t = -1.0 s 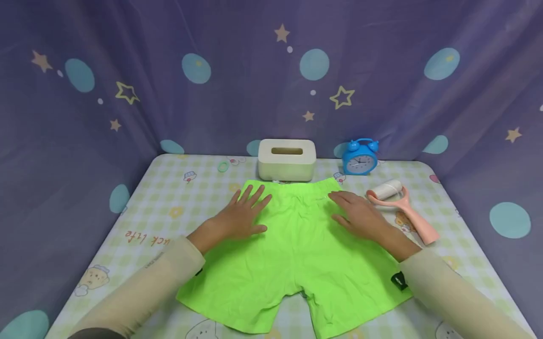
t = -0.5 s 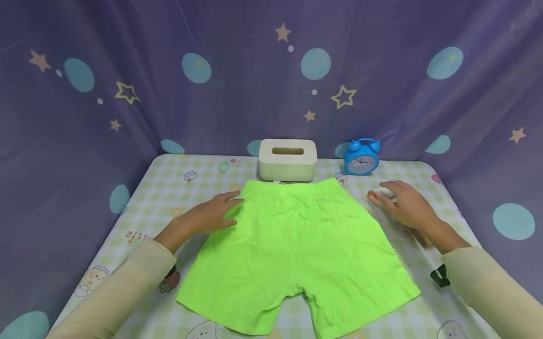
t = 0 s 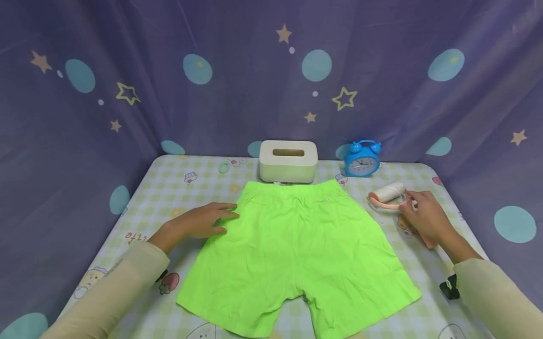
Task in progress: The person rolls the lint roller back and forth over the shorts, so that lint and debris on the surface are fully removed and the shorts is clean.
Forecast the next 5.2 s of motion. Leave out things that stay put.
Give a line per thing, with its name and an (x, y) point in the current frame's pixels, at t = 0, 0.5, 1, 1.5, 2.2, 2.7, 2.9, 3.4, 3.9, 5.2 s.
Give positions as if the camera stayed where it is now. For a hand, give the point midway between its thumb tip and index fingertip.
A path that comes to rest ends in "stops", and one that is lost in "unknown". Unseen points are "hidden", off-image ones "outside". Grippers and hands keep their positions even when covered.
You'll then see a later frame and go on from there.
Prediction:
pink lint roller with white roll: (391, 193) (390, 192) (391, 191) (388, 188) (330, 167) (266, 188) (255, 191) (245, 197) (248, 196) (275, 197)
left hand: (226, 225) (219, 232) (219, 237) stops
right hand: (397, 198) (401, 205) (400, 209) (399, 203) (345, 181) (284, 194) (270, 195) (260, 198) (260, 195) (289, 197)

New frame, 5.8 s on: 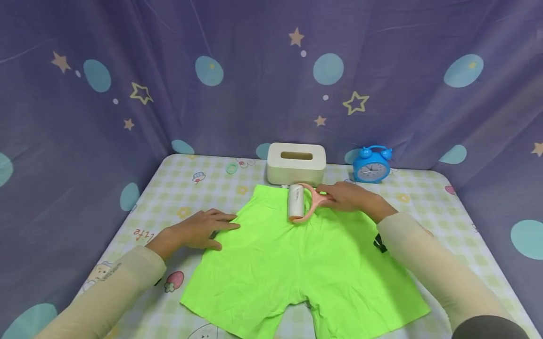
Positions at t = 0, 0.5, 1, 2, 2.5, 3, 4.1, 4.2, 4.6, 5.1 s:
pink lint roller with white roll: (298, 202) (313, 202) (331, 202) (362, 207) (376, 210) (367, 211) (328, 217) (323, 217) (305, 220) (294, 221)
right hand: (312, 202) (326, 200) (345, 200) (376, 207) (391, 208) (381, 207) (344, 212) (338, 213) (321, 215) (310, 218)

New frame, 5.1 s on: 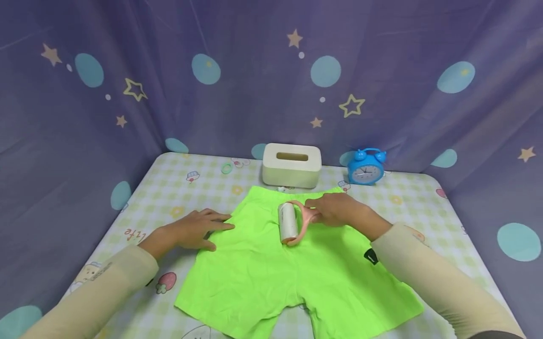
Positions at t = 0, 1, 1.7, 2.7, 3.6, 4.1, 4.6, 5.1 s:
pink lint roller with white roll: (289, 222) (274, 226) (273, 225) (243, 226) (232, 227) (224, 225) (225, 226) (231, 228)
left hand: (219, 238) (218, 239) (212, 241) (212, 241) (211, 240) (202, 241) stops
right hand: (305, 219) (287, 221) (287, 222) (257, 224) (236, 219) (235, 224) (240, 232) (248, 235)

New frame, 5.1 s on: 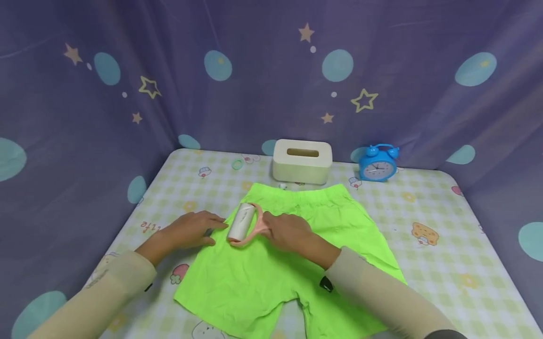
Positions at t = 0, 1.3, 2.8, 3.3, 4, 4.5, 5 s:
pink lint roller with white roll: (243, 223) (298, 234) (372, 246) (392, 251) (391, 252) (383, 252) (348, 255)
right hand: (259, 230) (318, 237) (394, 253) (417, 257) (412, 252) (403, 254) (369, 256)

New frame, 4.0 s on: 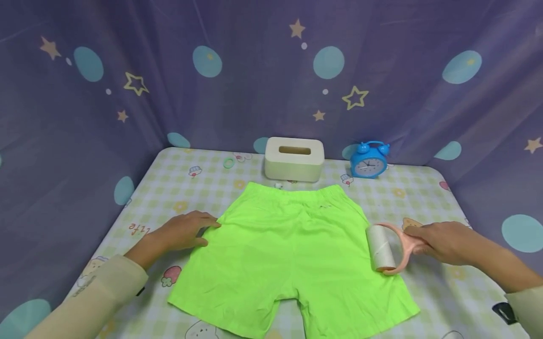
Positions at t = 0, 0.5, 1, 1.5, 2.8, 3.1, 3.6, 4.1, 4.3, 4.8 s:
pink lint roller with white roll: (383, 248) (375, 248) (341, 252) (303, 250) (227, 248) (222, 248) (209, 249) (206, 249) (206, 249) (220, 252)
right hand: (403, 247) (394, 250) (362, 253) (326, 254) (247, 250) (242, 249) (229, 250) (226, 250) (226, 251) (240, 256)

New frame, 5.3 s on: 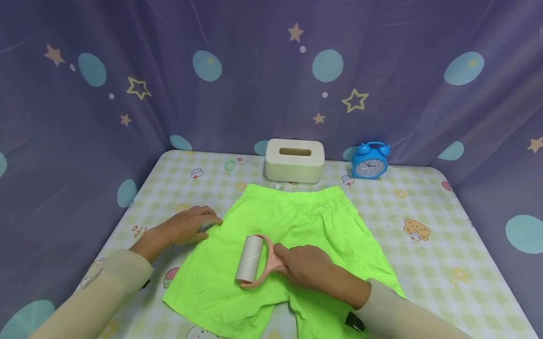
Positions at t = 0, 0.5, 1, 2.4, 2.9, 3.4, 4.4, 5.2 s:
pink lint roller with white roll: (251, 260) (283, 265) (320, 272) (407, 296) (421, 299) (404, 299) (320, 302) (283, 304)
right hand: (271, 264) (302, 266) (339, 274) (431, 298) (447, 300) (430, 303) (341, 304) (306, 307)

